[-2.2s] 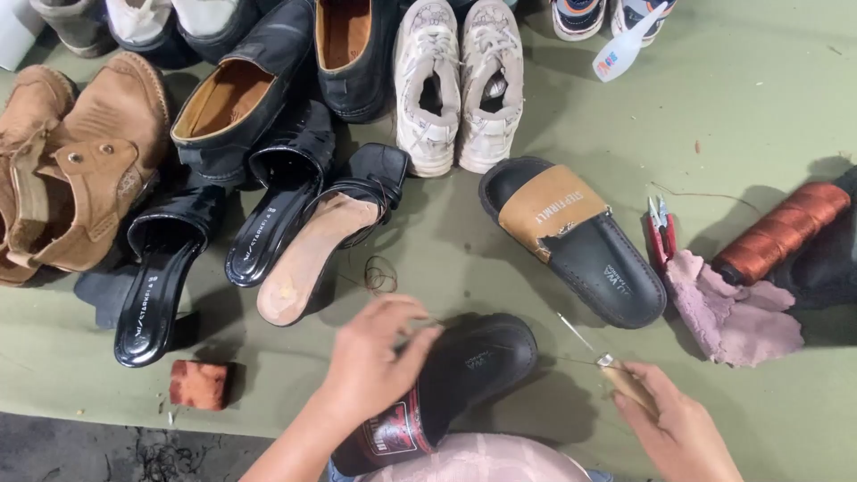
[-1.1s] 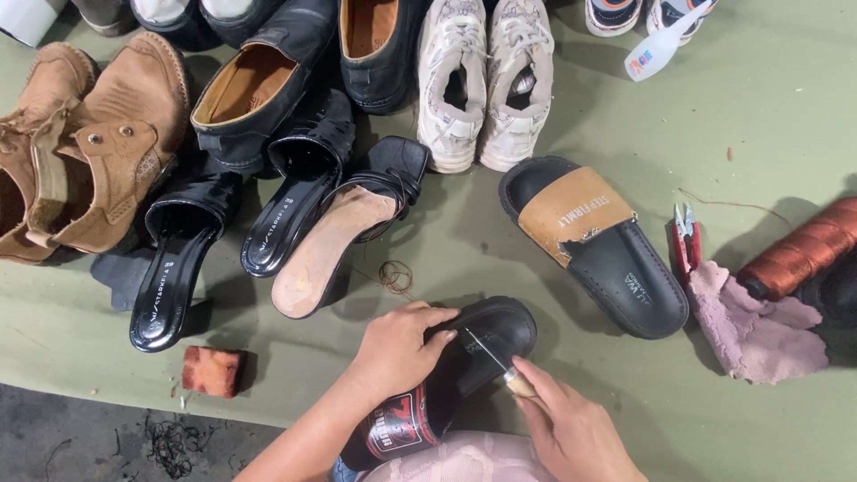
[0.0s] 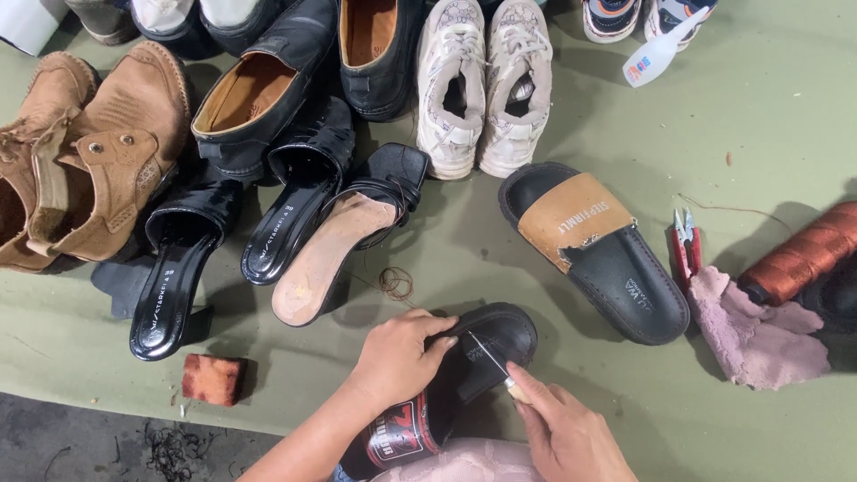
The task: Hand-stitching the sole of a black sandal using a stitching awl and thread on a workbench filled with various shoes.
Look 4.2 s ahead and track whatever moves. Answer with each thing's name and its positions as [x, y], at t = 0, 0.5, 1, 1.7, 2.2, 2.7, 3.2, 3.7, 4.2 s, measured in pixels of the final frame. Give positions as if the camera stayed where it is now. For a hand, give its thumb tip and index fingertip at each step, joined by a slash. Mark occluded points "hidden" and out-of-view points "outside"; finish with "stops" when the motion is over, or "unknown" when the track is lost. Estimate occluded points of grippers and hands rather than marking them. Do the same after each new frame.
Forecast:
black slide sandal with red-trimmed strap: [445, 386] [445, 384] [452, 380] [461, 366] [450, 375] [436, 390] stops
wooden-handled stitching awl: [514, 386] [513, 387] [497, 367] [484, 354] [481, 346] [492, 362] stops
left hand: [447, 337]/[454, 321] [447, 337]/[454, 321] [449, 337]/[445, 332] [448, 335]/[449, 321] [456, 329]/[453, 317] [456, 315]/[417, 341] [467, 315]/[465, 317] [476, 312]/[470, 314] [463, 309]/[453, 314]
right hand: [524, 410]/[511, 366] [522, 410]/[510, 366] [507, 403]/[494, 359] [496, 393]/[490, 350] [492, 383]/[483, 342] [506, 393]/[494, 361] stops

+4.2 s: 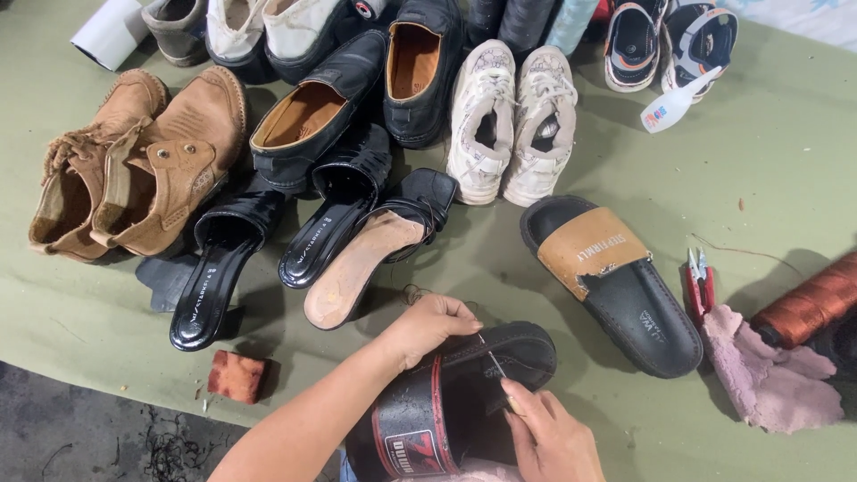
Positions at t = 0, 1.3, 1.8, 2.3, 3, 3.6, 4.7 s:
wooden-handled stitching awl: [506, 380] [505, 394] [501, 390] [501, 389] [510, 404] [516, 416] [521, 424]
left hand: [481, 326]/[471, 331] [478, 359]/[477, 336] [472, 355]/[479, 321] [473, 353]/[467, 345] [474, 361]/[466, 343] [479, 366]/[471, 345] [481, 366]/[474, 348]
right hand: [514, 418]/[507, 382] [504, 418]/[498, 384] [501, 412]/[495, 378] [501, 407]/[492, 369] [515, 425]/[503, 386] [517, 441]/[508, 396] [521, 448]/[518, 404]

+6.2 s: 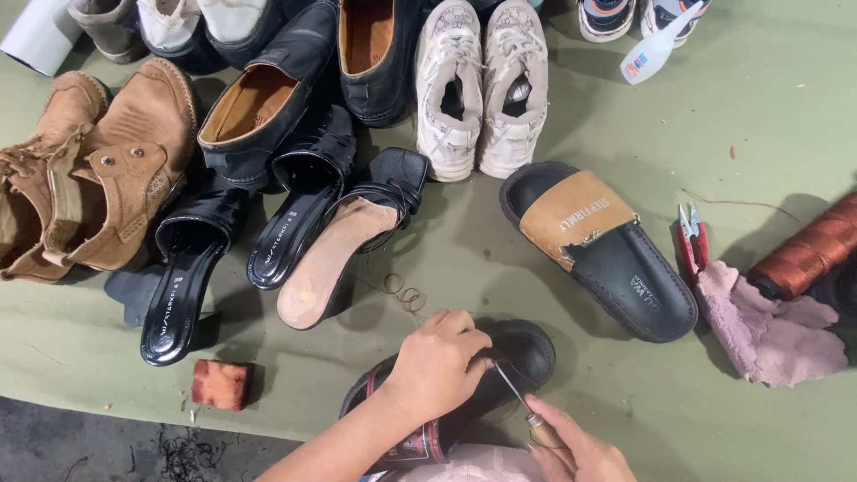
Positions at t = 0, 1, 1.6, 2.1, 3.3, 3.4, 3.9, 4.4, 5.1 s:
black slide sandal with red-trimmed strap: [455, 402] [461, 404] [464, 381] [445, 374] [440, 411] stops
wooden-handled stitching awl: [534, 420] [551, 402] [589, 373] [501, 317] stops
left hand: [485, 360]/[483, 350] [474, 354]/[475, 365] [481, 385]/[474, 389] [478, 425]/[463, 442] [480, 368]/[486, 359] [476, 359]/[494, 351] [477, 351]/[486, 366] [477, 354]/[487, 362] [477, 355]/[487, 355]
right hand: [537, 451]/[533, 396] [568, 445]/[556, 396] [591, 403]/[597, 353] [514, 376]/[509, 367] [509, 368]/[505, 372] [505, 370]/[502, 375] [505, 380]/[500, 378] [507, 380]/[503, 382] [490, 371]/[488, 374]

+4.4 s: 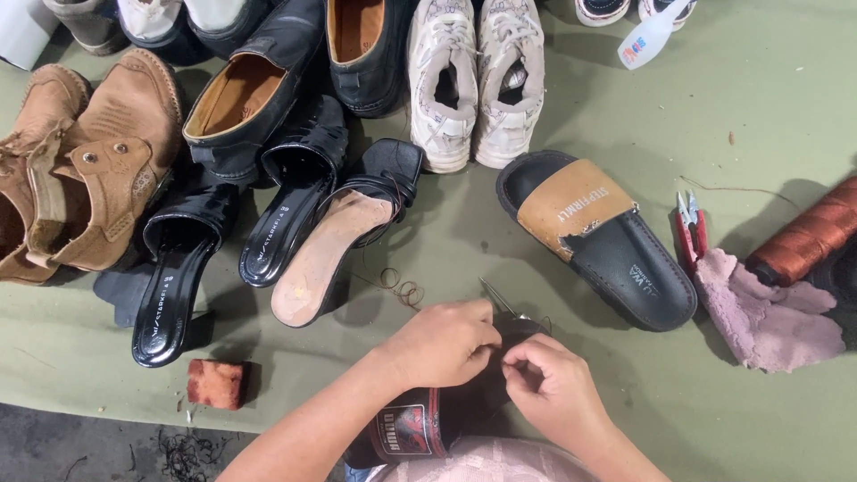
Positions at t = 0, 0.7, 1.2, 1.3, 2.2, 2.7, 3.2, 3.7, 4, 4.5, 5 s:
black slide sandal with red-trimmed strap: [445, 402] [444, 402] [445, 395] [447, 393] [447, 393] [452, 391] [450, 390] [434, 380] stops
length of brown thread: [407, 291] [406, 291] [410, 290] [409, 289] [410, 287] [523, 365] [592, 382] [580, 355] [430, 289] [417, 242] [452, 252]
left hand: [481, 347]/[491, 355] [482, 348]/[491, 348] [471, 341]/[490, 326] [467, 337]/[487, 319] [475, 332]/[483, 326] [466, 349]/[482, 329] [459, 332]/[460, 328] [439, 283]/[438, 297] [386, 246]/[388, 244] [462, 299]/[456, 315] [464, 279]/[465, 299]
right hand: [511, 373]/[508, 374] [495, 364]/[492, 367] [496, 368]/[485, 369] [498, 361]/[478, 359] [511, 331]/[513, 338] [633, 419]/[622, 412] unknown

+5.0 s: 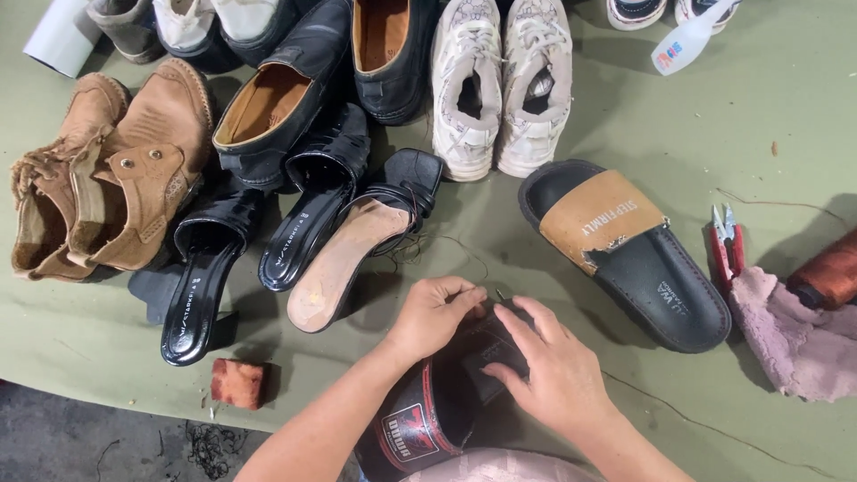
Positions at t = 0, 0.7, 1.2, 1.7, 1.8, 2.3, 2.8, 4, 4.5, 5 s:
black slide sandal with red-trimmed strap: [449, 388] [456, 382] [455, 384] [458, 386] [459, 386] [457, 387] [456, 384] [462, 377] [467, 365] [465, 370]
wooden-handled stitching awl: hidden hidden [548, 359] [583, 406] [562, 399] [538, 385] [535, 380] [522, 354] [511, 344] [508, 342]
left hand: [483, 290]/[483, 309] [492, 289]/[486, 306] [487, 287]/[482, 302] [478, 337]/[481, 319] [480, 343]/[482, 320] [476, 338]/[479, 321] [476, 338]/[478, 323] [476, 330]/[475, 325] [477, 324]/[479, 325] [476, 326]/[475, 330]
right hand: [490, 367]/[502, 312] [544, 346]/[543, 321] [526, 376]/[561, 361] [587, 428]/[577, 384] [565, 425]/[559, 376] [545, 406]/[538, 363] [543, 408]/[534, 360] [538, 400]/[522, 354] [526, 399]/[515, 350] [521, 388]/[509, 346]

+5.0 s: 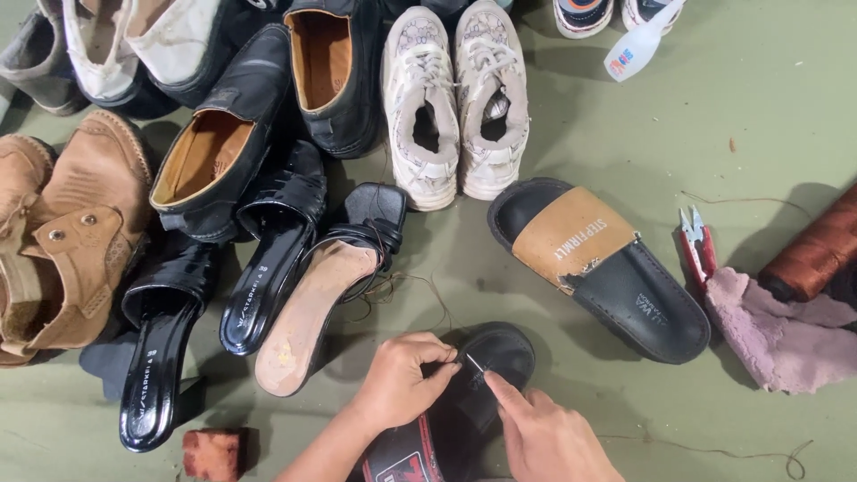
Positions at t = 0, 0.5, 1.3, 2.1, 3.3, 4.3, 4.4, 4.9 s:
black slide sandal with red-trimmed strap: [447, 412] [447, 413] [433, 432] [435, 439] [441, 441] [455, 457] stops
wooden-handled stitching awl: [487, 378] [483, 372] [497, 390] [499, 394] [500, 409] [528, 441] [528, 442] [536, 443]
length of brown thread: [433, 288] [433, 289] [421, 289] [442, 298] [415, 308] stops
left hand: [453, 363]/[453, 367] [454, 363]/[454, 364] [474, 336]/[459, 346] [446, 350]/[450, 314] [457, 391]/[463, 365] [476, 409]/[475, 375] stops
right hand: [507, 417]/[491, 374] [501, 409]/[484, 369] [509, 413]/[491, 375] [508, 414]/[490, 379] [511, 419]/[490, 390] [536, 464]/[520, 421] [539, 467]/[525, 418] [554, 454]/[523, 426]

